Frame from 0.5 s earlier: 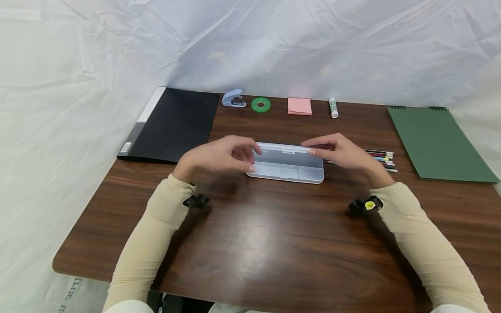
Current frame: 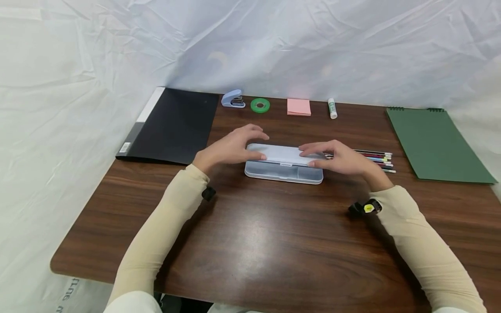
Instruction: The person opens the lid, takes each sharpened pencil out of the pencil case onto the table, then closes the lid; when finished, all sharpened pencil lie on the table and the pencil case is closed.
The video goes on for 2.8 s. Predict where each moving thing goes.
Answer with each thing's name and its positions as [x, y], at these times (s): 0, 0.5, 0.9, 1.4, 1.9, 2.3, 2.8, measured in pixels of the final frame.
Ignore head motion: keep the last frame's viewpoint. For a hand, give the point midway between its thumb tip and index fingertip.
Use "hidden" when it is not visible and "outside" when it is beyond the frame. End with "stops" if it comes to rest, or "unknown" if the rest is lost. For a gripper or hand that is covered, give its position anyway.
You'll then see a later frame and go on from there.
left hand: [269, 149] [269, 163] [270, 164] unknown
right hand: [307, 161] [305, 169] stops

